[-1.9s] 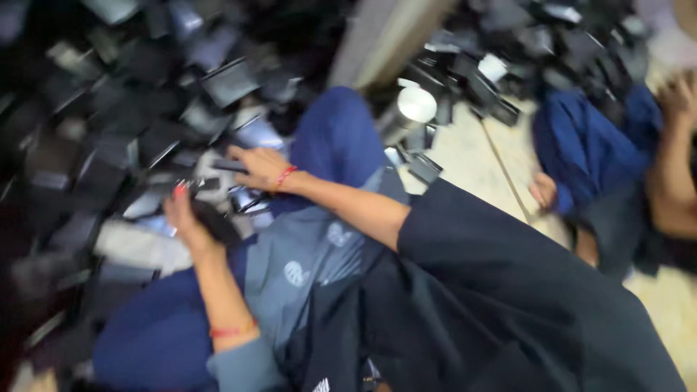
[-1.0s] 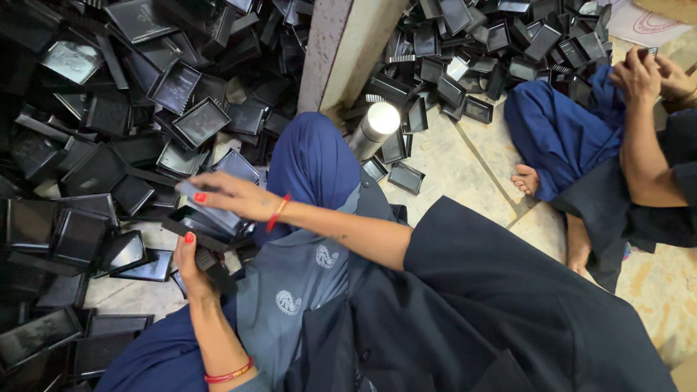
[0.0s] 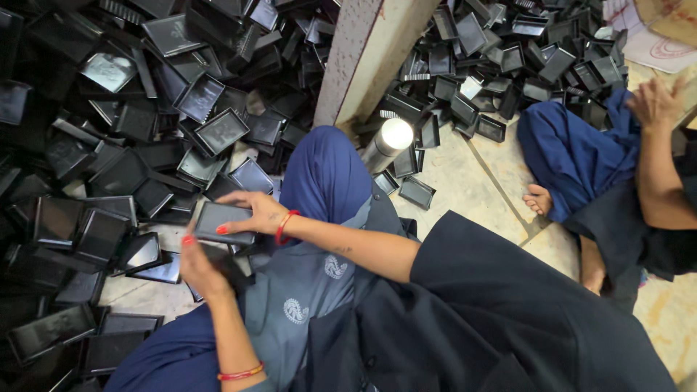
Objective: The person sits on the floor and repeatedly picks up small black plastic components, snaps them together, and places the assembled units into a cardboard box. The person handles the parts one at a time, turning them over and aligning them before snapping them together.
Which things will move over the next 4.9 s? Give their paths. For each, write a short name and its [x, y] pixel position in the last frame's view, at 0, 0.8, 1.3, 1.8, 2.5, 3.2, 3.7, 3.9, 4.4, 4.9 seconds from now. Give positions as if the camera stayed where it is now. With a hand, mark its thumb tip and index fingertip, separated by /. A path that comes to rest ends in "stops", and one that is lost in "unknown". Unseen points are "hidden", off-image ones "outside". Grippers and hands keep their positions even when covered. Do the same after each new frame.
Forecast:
black plastic case half: [221, 256] [218, 258] outside hidden hidden hidden hidden hidden hidden hidden
black plastic case half: [221, 223] [214, 245] outside hidden hidden hidden hidden hidden hidden hidden
black plastic case half: hidden hidden [247, 234] [240, 236] [226, 233] [240, 200] [234, 204] [229, 206] [253, 205] [245, 206]
black plastic case half: hidden hidden hidden [118, 267] [118, 267] [169, 241] [197, 234] [199, 229] [228, 230] [175, 240]
left hand: [188, 240]/[197, 225] [193, 244]/[192, 242] outside outside [176, 257]/[171, 249] [171, 238]/[157, 235] [235, 217]/[221, 207] [226, 212]/[225, 206] [233, 211]/[241, 202] [192, 221]/[194, 211]
right hand: [219, 230]/[211, 203] [228, 278]/[234, 244] [256, 247]/[237, 228] [249, 245]/[229, 227] [236, 248]/[206, 215] [232, 188]/[216, 184] [234, 197]/[211, 185] [237, 199]/[210, 181] [232, 175]/[215, 181] [239, 190]/[220, 179]

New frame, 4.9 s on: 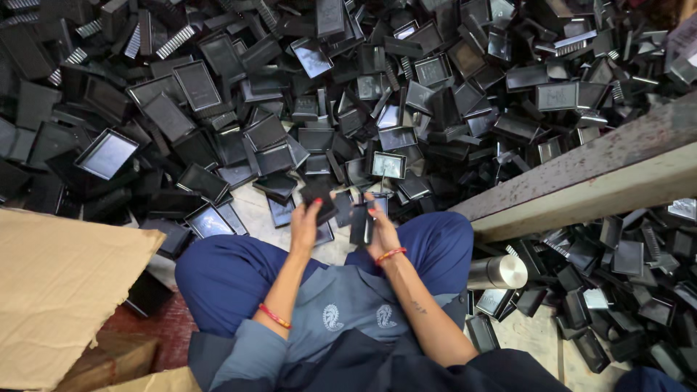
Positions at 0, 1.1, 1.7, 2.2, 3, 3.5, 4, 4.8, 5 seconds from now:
black plastic case half: [360, 223] [366, 222] [341, 212] hidden hidden hidden hidden hidden hidden
black plastic case half: [317, 201] [330, 211] [338, 208] hidden hidden hidden hidden hidden hidden
left hand: [323, 202]/[326, 197] [307, 201]/[345, 209] [322, 214]/[334, 217] [356, 243]/[360, 226] [400, 328]/[441, 328] [400, 351]/[405, 347] [373, 313]/[365, 303] [326, 233]/[327, 227] [289, 160]/[278, 145]
right hand: [369, 210]/[363, 193] [381, 207]/[359, 202] [341, 216]/[348, 198] [495, 276]/[516, 265] [454, 309]/[483, 294] [460, 327]/[463, 321] [478, 276]/[483, 260] [327, 196]/[319, 176] [328, 172]/[319, 171]

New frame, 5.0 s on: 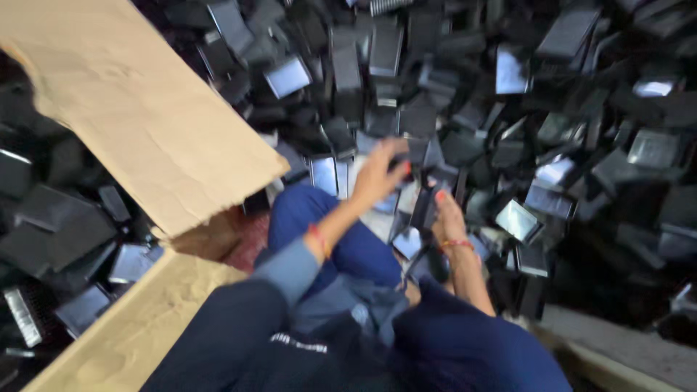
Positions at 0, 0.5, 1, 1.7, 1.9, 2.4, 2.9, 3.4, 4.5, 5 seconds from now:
black plastic case half: [433, 196] [464, 234] [445, 236] [461, 222] [442, 229] [420, 240] [415, 237] [416, 247] hidden hidden
black plastic case half: hidden hidden [405, 175] [434, 180] [429, 220] [412, 236] [409, 234] [407, 244] hidden hidden
left hand: [407, 164]/[405, 145] [385, 151]/[382, 136] [416, 179]/[414, 172] [430, 184]/[423, 173] [427, 225]/[427, 204] [406, 224]/[414, 215] [405, 228]/[410, 216] [411, 236]/[426, 234] [106, 200]/[53, 186] [376, 242]/[381, 204]
right hand: [438, 193]/[431, 185] [488, 220]/[463, 211] [465, 220]/[449, 214] [457, 218]/[473, 203] [429, 225]/[448, 206] [424, 228]/[430, 215] [411, 227]/[420, 211] [409, 230]/[424, 227] [430, 260]/[440, 248] [432, 244]/[459, 228]

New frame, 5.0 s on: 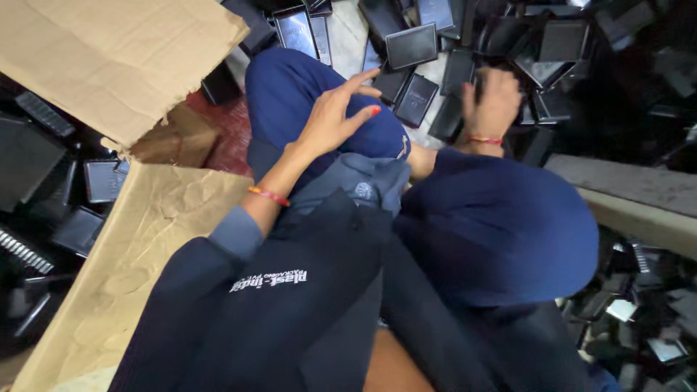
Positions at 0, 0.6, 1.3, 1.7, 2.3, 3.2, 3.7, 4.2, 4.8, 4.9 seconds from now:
black ribbed plastic case: [391, 83] [398, 61] [395, 91] [400, 89] [395, 118] [347, 114] [365, 102] [366, 119] [370, 120] [371, 119]
black plastic case half: hidden [426, 92] [414, 84] [409, 87] hidden hidden hidden hidden hidden hidden
black ribbed plastic case: hidden hidden [436, 45] [436, 45] [436, 45] [403, 52] [394, 48] [429, 67] [405, 71] [405, 70]
left hand: [377, 110]/[378, 60] [398, 84]/[398, 43] [394, 55]/[403, 52] [398, 67]/[399, 59] [392, 121]/[392, 96] [357, 70]/[372, 66] [366, 60]/[369, 53] [390, 69]/[399, 78] [394, 77]/[405, 74] [394, 76]/[405, 75]
right hand: [438, 103]/[468, 78] [417, 108]/[441, 70] [417, 75]/[414, 55] [408, 80]/[416, 57] [410, 81]/[412, 85] [387, 62]/[413, 33] [390, 65]/[403, 27] [435, 50]/[426, 35] [412, 50]/[411, 35] [413, 50]/[412, 35]

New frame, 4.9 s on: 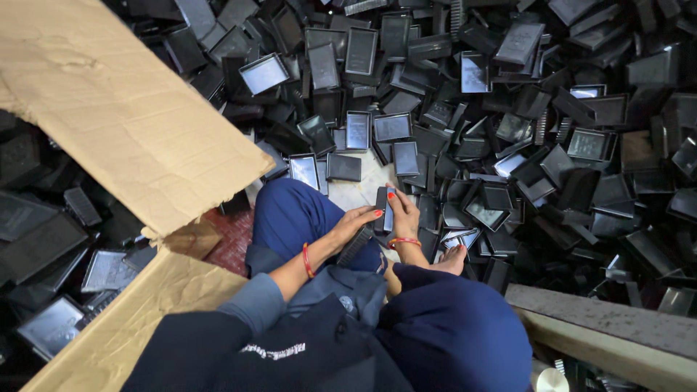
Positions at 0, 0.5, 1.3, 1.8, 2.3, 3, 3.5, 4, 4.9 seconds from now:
black ribbed plastic case: [355, 245] [358, 249] [364, 246] [356, 248] [347, 231] [351, 215] [360, 226] hidden hidden
black ribbed plastic case: [384, 209] [386, 203] [389, 199] [383, 207] [383, 191] [353, 188] [366, 209] hidden hidden
black plastic case half: hidden hidden hidden hidden hidden hidden hidden [378, 229] [407, 230]
left hand: [376, 213]/[385, 213] [384, 217]/[388, 209] [387, 218]/[387, 199] [385, 224]/[389, 205] [372, 200]/[376, 195] [338, 166]/[340, 162] [390, 207]/[378, 196] [113, 171]/[78, 166] [380, 226]/[390, 199]
right hand: [391, 196]/[390, 185] [390, 195]/[393, 184] [393, 193]/[393, 175] [389, 198]/[385, 177] [391, 182]/[385, 180] [364, 203]/[363, 189] [353, 234]/[353, 199] [400, 215]/[400, 201] [415, 225]/[409, 217]

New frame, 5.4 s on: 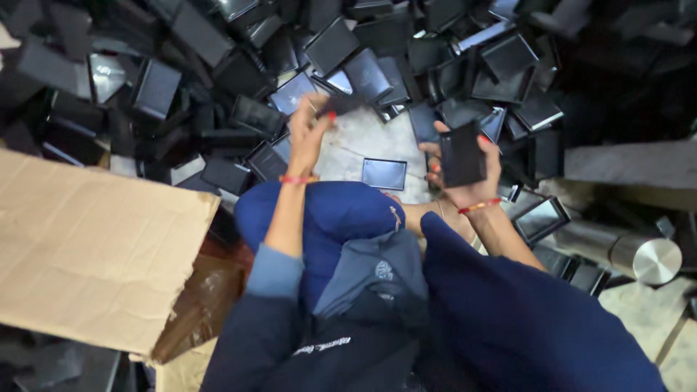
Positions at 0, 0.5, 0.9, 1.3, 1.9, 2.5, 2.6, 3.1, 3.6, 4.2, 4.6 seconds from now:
black plastic case half: [462, 155] [404, 179] [404, 175] [404, 177] [387, 146] hidden hidden hidden hidden hidden hidden
black plastic case half: [341, 106] [390, 176] [393, 175] [396, 178] [381, 144] hidden hidden hidden hidden hidden hidden
black plastic case half: hidden hidden hidden hidden hidden [309, 82] [318, 92] [376, 140] [362, 156] hidden hidden
black plastic case half: hidden hidden hidden hidden hidden [410, 93] [412, 108] [385, 140] [366, 151] hidden hidden
left hand: [331, 119]/[328, 102] [389, 160]/[406, 158] [389, 163]/[392, 143] [390, 166]/[406, 159] [383, 158]/[374, 137] [320, 88]/[297, 65] [317, 82]/[310, 69] [374, 133]/[375, 120] [358, 163]/[346, 146] [330, 127]/[321, 106] [346, 63]/[336, 48]
right hand: [483, 141]/[438, 127] [404, 173]/[404, 150] [401, 166]/[405, 140] [392, 170]/[405, 151] [386, 113]/[403, 118] [404, 104]/[411, 69] [415, 93]/[408, 78] [382, 134]/[387, 114] [375, 141]/[379, 142] [377, 92]/[392, 57] [396, 105]/[402, 65]

